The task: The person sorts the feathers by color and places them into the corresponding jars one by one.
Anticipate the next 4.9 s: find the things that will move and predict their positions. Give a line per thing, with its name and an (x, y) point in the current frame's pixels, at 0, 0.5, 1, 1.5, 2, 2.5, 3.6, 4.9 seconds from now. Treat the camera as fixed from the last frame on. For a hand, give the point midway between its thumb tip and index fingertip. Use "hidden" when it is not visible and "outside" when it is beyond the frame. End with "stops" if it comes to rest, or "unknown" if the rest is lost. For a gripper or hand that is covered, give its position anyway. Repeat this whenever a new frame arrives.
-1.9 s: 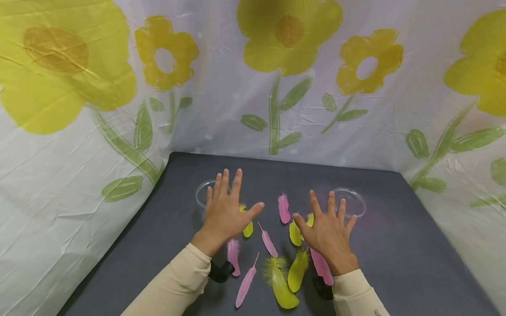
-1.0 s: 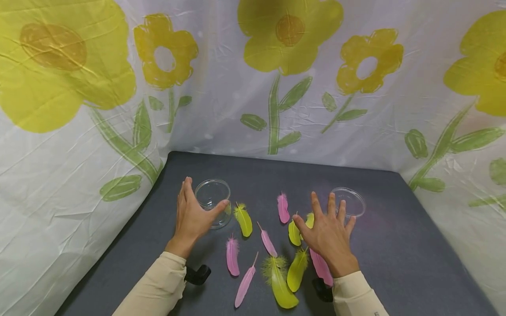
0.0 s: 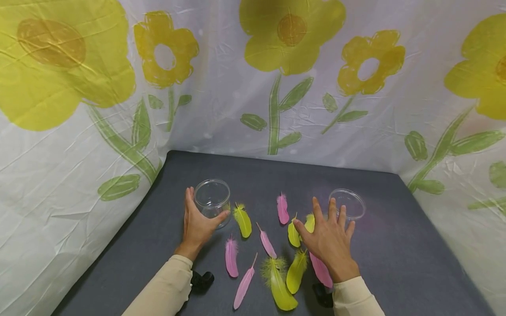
broad pink feather: (319, 269) (319, 269) (319, 269) (319, 269) (319, 269) (319, 269) (318, 262) (309, 253)

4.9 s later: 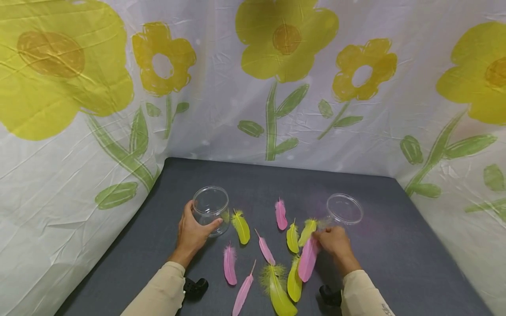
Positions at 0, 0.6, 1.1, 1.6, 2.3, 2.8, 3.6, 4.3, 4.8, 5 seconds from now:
broad pink feather: (308, 258) (299, 236) (286, 218) (271, 204) (252, 196) (239, 189) (224, 194) (215, 203) (211, 210) (211, 212)
right hand: (311, 238) (306, 217) (296, 200) (281, 187) (264, 180) (253, 175) (236, 182) (223, 189) (214, 196) (214, 198)

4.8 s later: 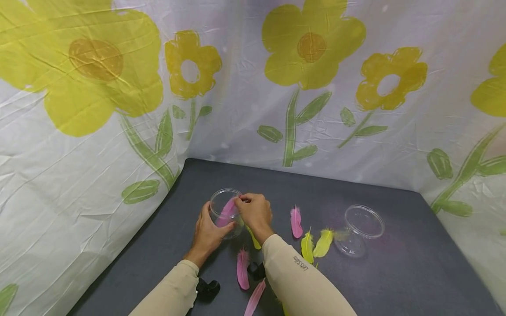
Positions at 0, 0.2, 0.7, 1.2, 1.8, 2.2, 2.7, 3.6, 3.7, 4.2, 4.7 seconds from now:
right hand: (232, 198) (231, 200) (232, 202) (242, 191) (271, 180) (284, 182) (294, 183) (302, 196) (302, 197) (300, 204) (298, 207)

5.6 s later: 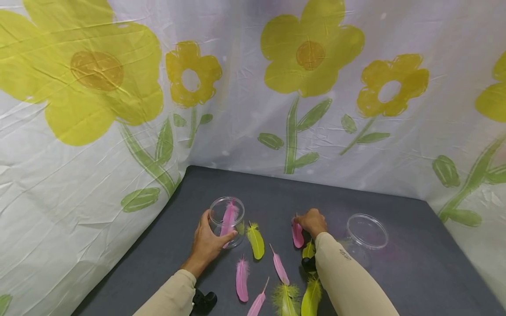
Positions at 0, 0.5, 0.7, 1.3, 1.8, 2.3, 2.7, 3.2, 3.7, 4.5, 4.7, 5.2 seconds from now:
small pink feather: (297, 232) (296, 231) (295, 232) (292, 224) (291, 214) (289, 207) (285, 201) (279, 194) (266, 189) (245, 196) (242, 198) (235, 206)
right hand: (293, 222) (295, 226) (297, 224) (296, 217) (296, 209) (294, 201) (290, 194) (286, 188) (275, 183) (253, 189) (250, 192) (241, 198)

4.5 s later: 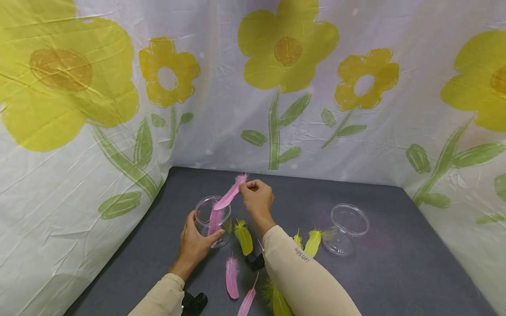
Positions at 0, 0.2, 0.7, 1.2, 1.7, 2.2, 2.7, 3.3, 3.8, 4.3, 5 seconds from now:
small pink feather: (230, 194) (227, 197) (220, 205) (216, 212) (213, 217) stops
right hand: (238, 186) (235, 190) (227, 196) (220, 203) (219, 204) (228, 201) (242, 201) (269, 207) (280, 213) (284, 228) (273, 255)

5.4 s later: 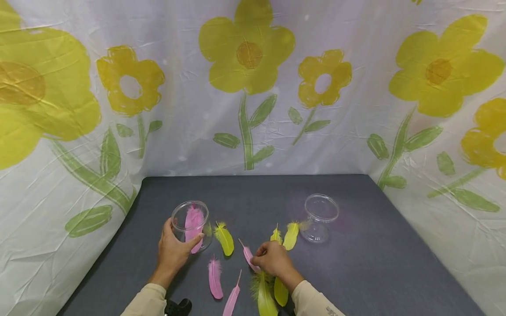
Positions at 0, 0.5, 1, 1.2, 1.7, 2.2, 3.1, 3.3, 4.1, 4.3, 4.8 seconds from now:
long slim pink feather: (232, 300) (232, 300) (232, 300) (232, 300) (232, 300) (233, 297) (219, 291) (218, 283) (215, 246) (214, 235) (216, 214)
fluffy pink feather: (215, 279) (215, 279) (215, 279) (215, 279) (215, 279) (215, 279) (212, 277) (212, 273) (203, 278) stops
right hand: (249, 260) (244, 263) (244, 261) (239, 268) (240, 277) (241, 278) (241, 282) (240, 275) (236, 239) (236, 227) (233, 205)

